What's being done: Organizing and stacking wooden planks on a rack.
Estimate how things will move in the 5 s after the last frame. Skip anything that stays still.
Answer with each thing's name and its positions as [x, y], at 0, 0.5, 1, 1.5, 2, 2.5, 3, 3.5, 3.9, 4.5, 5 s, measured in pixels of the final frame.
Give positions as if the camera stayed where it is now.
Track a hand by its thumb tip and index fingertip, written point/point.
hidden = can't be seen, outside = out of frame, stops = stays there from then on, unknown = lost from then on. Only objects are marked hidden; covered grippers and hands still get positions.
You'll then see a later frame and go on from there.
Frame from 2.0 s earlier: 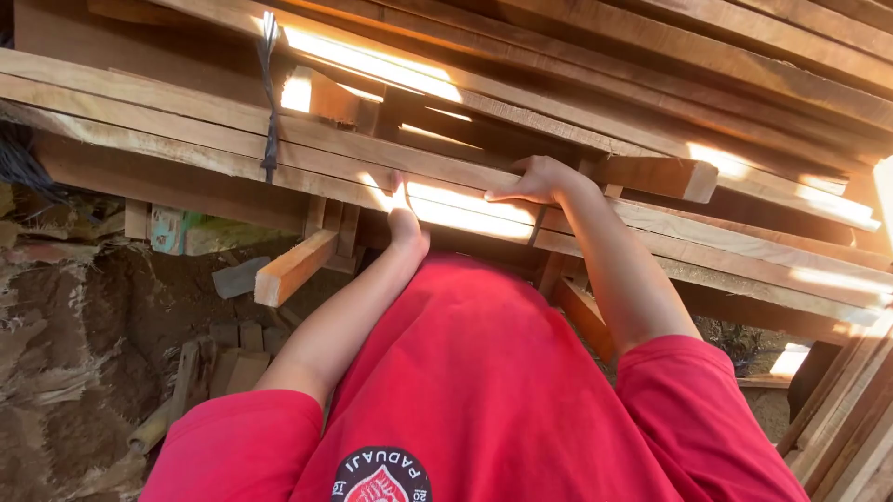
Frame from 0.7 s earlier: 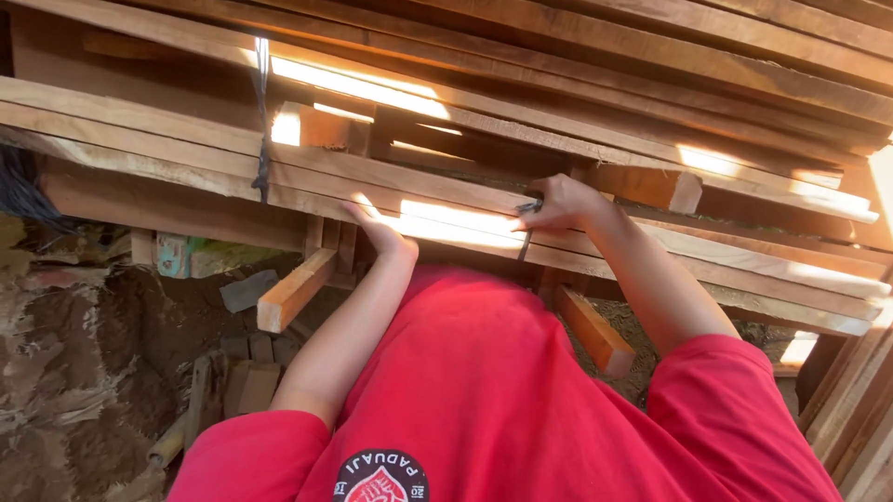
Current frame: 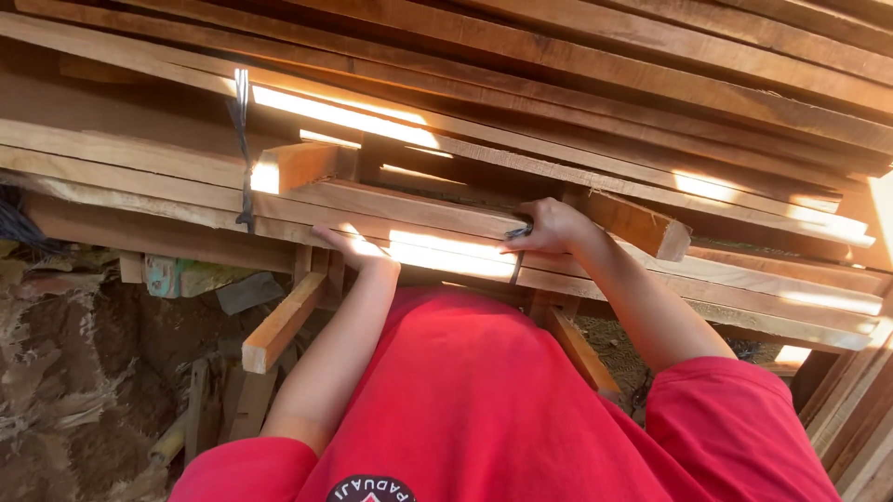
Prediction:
tied bundle of wooden planks: [398, 230] [404, 217] [385, 229] [413, 219] [584, 238] outside outside outside outside outside [891, 168]
left hand: [378, 244]/[355, 236] [319, 217]/[345, 223] [268, 231]/[313, 235] [261, 253]/[312, 182] [444, 237]/[482, 168] outside/[815, 122] outside/[881, 112] outside/[865, 107] outside/[861, 92] outside/[879, 80] outside/[882, 58]
right hand: [509, 245]/[520, 216] [499, 238]/[509, 197] [512, 251]/[532, 215] [623, 303]/[679, 244] [815, 356]/[837, 305] outside outside outside/[866, 295] [858, 298]/[831, 285] [873, 276]/[813, 274] [841, 267]/[814, 264]

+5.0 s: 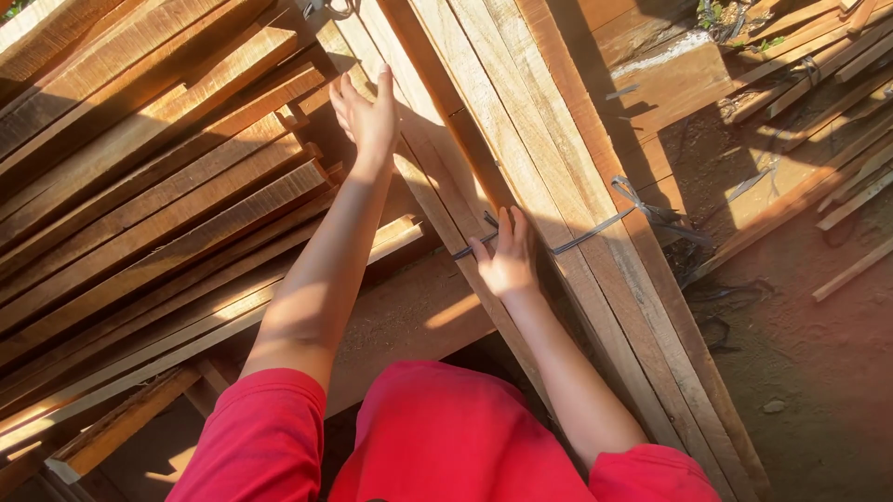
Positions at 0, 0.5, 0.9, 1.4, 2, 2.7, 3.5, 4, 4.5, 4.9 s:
tied bundle of wooden planks: [430, 151] [427, 155] [437, 160] [444, 165] [443, 136] [459, 100] [458, 103] [460, 105] [461, 129] [410, 149]
left hand: [374, 80]/[352, 110] [397, 127]/[371, 117] [383, 119]/[370, 125] [380, 118]/[367, 123] [377, 100]/[363, 100] [396, 71]/[372, 73] [382, 61]/[369, 73] [384, 64]/[343, 52] [476, 133]/[446, 81] [432, 135]/[407, 85]
right hand: [467, 239]/[499, 225] [462, 287]/[519, 235] [475, 279]/[505, 274] [474, 292]/[492, 270] [514, 314]/[473, 308] [521, 282]/[484, 282] [538, 310]/[501, 299] [522, 304]/[478, 300] [452, 262]/[491, 223] [444, 263]/[480, 215]

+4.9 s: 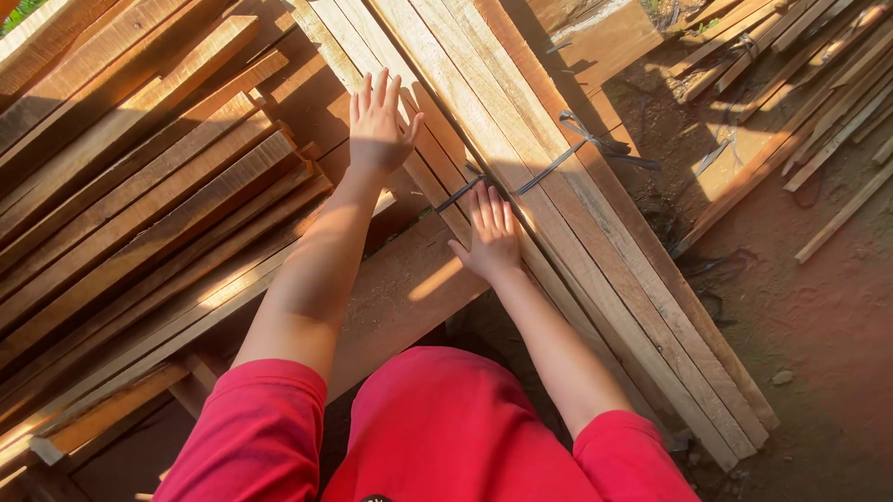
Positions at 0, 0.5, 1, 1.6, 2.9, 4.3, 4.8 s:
tied bundle of wooden planks: [405, 119] [537, 9] stops
long pale wooden plank: [112, 370] [112, 370] [112, 370] [112, 370] [112, 370] [162, 372] [170, 361]
left hand: [422, 121]/[393, 80] [258, 212]/[227, 184] [161, 289]/[124, 268] [64, 378]/[44, 374] [74, 444]/[86, 441] [156, 379]/[143, 370] [176, 382]/[151, 370]
right hand: [451, 242]/[477, 189] [382, 258]/[395, 220] [240, 300]/[235, 262] [172, 352]/[178, 324] [169, 323]/[179, 313] [197, 341]/[189, 321] [232, 326]/[202, 311]

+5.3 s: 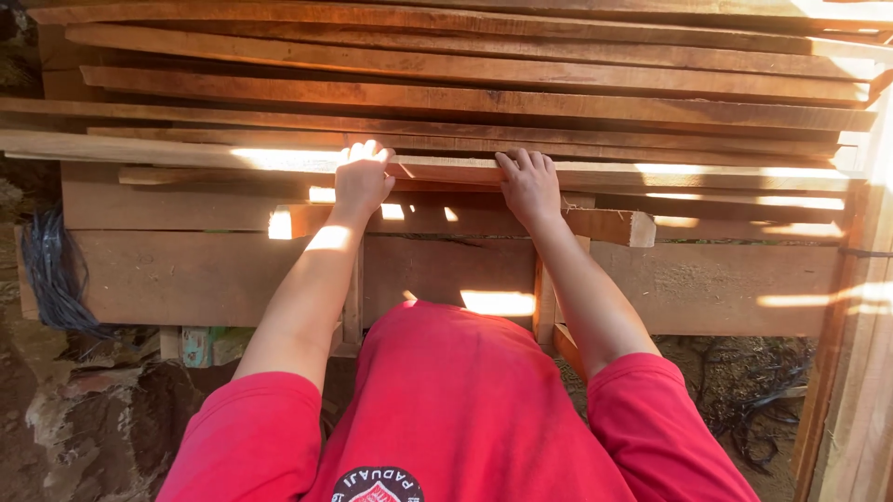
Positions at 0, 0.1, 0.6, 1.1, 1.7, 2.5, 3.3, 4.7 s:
shorter brown wooden plank: [474, 102] [474, 102] [472, 107] [484, 94] [475, 188] [444, 233] [453, 250] [453, 310]
left hand: [391, 179]/[388, 156] [388, 177]/[384, 157] [401, 112]/[392, 73] [390, 110]/[386, 83] [429, 235]/[413, 206] [436, 260]/[436, 235] [439, 258]/[428, 245] [423, 322]/[418, 308]
right hand: [504, 189]/[500, 158] [502, 183]/[503, 152] [503, 115]/[526, 78] [525, 124]/[530, 93] [530, 238]/[531, 206] [504, 263]/[497, 236] [470, 258]/[479, 249] [479, 336]/[488, 317]

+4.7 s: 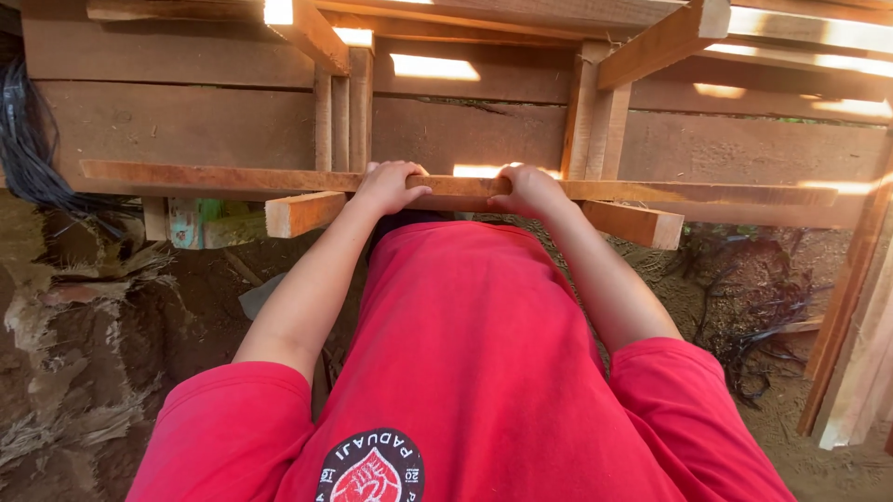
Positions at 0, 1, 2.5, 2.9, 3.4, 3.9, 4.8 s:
longer brown wooden plank: outside outside outside outside outside outside [501, 49]
left hand: [428, 193]/[422, 179] [428, 186]/[413, 175] [453, 147]/[426, 141] outside outside outside [434, 53]/[426, 19]
right hand: [491, 206]/[501, 187] [485, 189]/[511, 184] [458, 123]/[468, 105] outside outside outside [554, 62]/[557, 28]

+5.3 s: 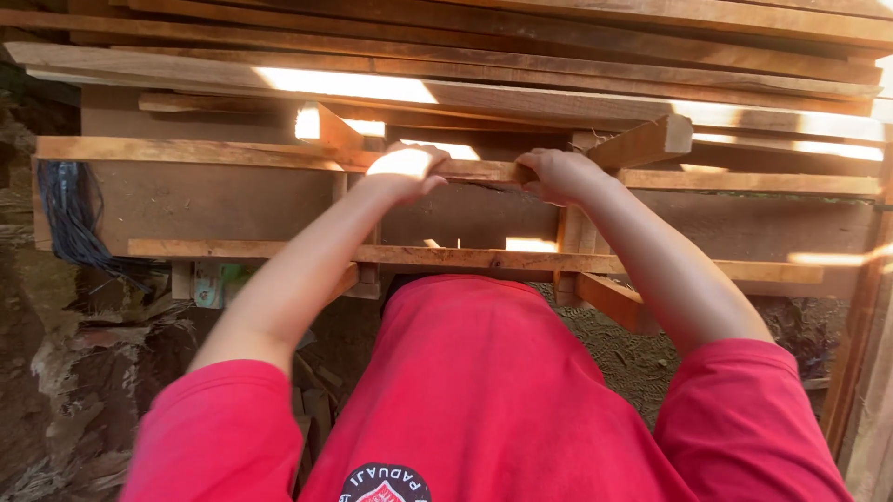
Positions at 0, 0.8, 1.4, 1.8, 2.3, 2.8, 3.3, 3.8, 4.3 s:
longer brown wooden plank: [481, 170] [500, 209] [500, 264] [497, 266] [501, 266] [497, 245] [497, 262] [496, 265] [500, 249]
left hand: [446, 177]/[447, 155] [462, 226]/[446, 197] [451, 286]/[440, 253] [451, 285]/[439, 259] [453, 290]/[437, 263] [451, 275]/[443, 234] [451, 283]/[440, 252] [453, 285]/[441, 254] [451, 287]/[443, 231]
right hand: [522, 186]/[517, 159] [488, 205]/[500, 204] [480, 267]/[503, 267] [477, 268]/[501, 265] [466, 277]/[492, 266] [479, 262]/[490, 243] [468, 264]/[494, 256] [463, 274]/[504, 272] [479, 264]/[498, 240]

